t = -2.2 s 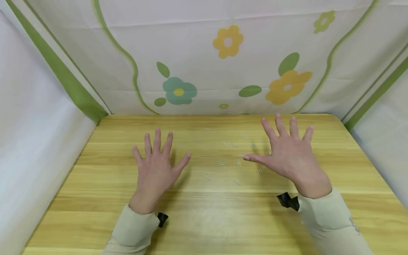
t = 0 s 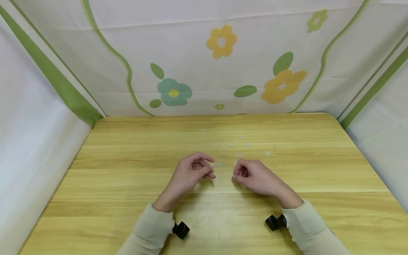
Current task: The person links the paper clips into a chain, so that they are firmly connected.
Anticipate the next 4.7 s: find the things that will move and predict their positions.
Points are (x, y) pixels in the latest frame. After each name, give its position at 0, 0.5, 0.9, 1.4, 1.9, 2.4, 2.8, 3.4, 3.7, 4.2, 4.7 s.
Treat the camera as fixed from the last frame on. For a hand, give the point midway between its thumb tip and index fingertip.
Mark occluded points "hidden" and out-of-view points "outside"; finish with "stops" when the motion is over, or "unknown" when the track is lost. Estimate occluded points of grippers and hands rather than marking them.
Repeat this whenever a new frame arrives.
white paper clip: (211, 165) (215, 162) (218, 152) (221, 153) (222, 161) (222, 161) (220, 159) (218, 157) (219, 157) (219, 157) (222, 159)
white paper clip: (233, 176) (234, 160) (227, 150) (224, 152) (224, 157) stops
left hand: (213, 166) (216, 162) (220, 156) (223, 158) (224, 163) (223, 162) (221, 159) (218, 160) (218, 158) (218, 159) (221, 160)
right hand: (235, 179) (234, 161) (230, 152) (225, 151) (224, 159) (224, 156) stops

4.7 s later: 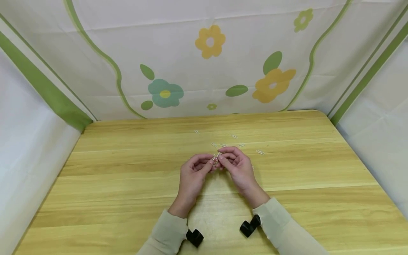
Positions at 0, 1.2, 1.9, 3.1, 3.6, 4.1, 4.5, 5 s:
white paper clip: (214, 159) (213, 161) (212, 163) (217, 165) (213, 166) stops
right hand: (219, 155) (219, 157) (216, 161) (223, 154) (228, 152) (231, 166) stops

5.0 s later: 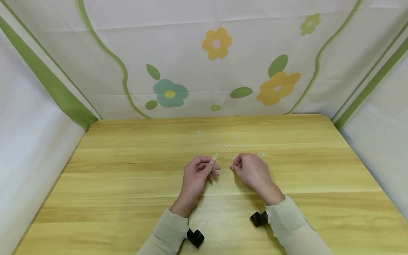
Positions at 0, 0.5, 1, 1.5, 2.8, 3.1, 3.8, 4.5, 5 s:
white paper clip: (231, 166) (230, 167) (230, 163) (227, 157) (226, 159) (225, 159) (221, 161) (219, 160) (222, 158)
right hand: (234, 169) (233, 170) (233, 166) (229, 159) (225, 157) (226, 157) (221, 160) (219, 161) (226, 158)

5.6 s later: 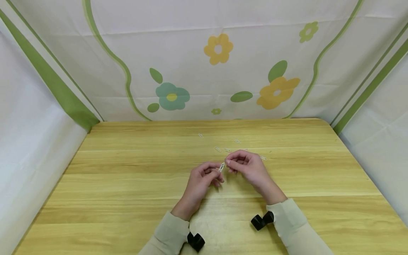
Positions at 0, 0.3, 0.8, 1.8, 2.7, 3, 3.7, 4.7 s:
white paper clip: (220, 174) (224, 178) (222, 180) (206, 179) hidden hidden hidden hidden
white paper clip: (221, 168) (225, 174) (221, 176) (206, 170) (210, 175) (210, 176) hidden hidden
white paper clip: (224, 164) (224, 168) (222, 166) (208, 157) (215, 161) stops
white paper clip: hidden hidden hidden (217, 168) (223, 159) (222, 159) (218, 161) (217, 161)
left hand: (222, 170) (224, 173) (223, 171) (209, 161) (215, 165) stops
right hand: (227, 163) (224, 167) (223, 165) (219, 169) (224, 157) (222, 157) (219, 161) (217, 161)

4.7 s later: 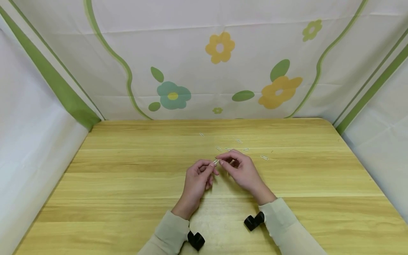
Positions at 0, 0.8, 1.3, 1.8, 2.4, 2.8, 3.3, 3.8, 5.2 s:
white paper clip: hidden (214, 169) (213, 172) (211, 174) (211, 174) stops
white paper clip: (215, 163) (218, 165) (215, 167) (212, 168) (211, 168) (211, 169) (211, 170) stops
white paper clip: hidden hidden hidden hidden (254, 176) (254, 176) (253, 176) (246, 168) (225, 159)
right hand: (218, 161) (223, 157) (221, 159) (233, 154) (253, 174) (256, 179) (255, 178) (249, 170) (226, 156)

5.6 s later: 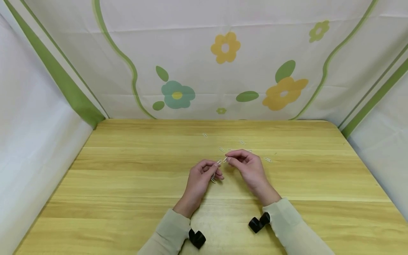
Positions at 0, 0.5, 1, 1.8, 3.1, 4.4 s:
white paper clip: (219, 162) (220, 163) (220, 164) (219, 165) (222, 173) (216, 173)
right hand: (227, 158) (226, 160) (225, 162) (223, 163) (225, 164) (239, 164)

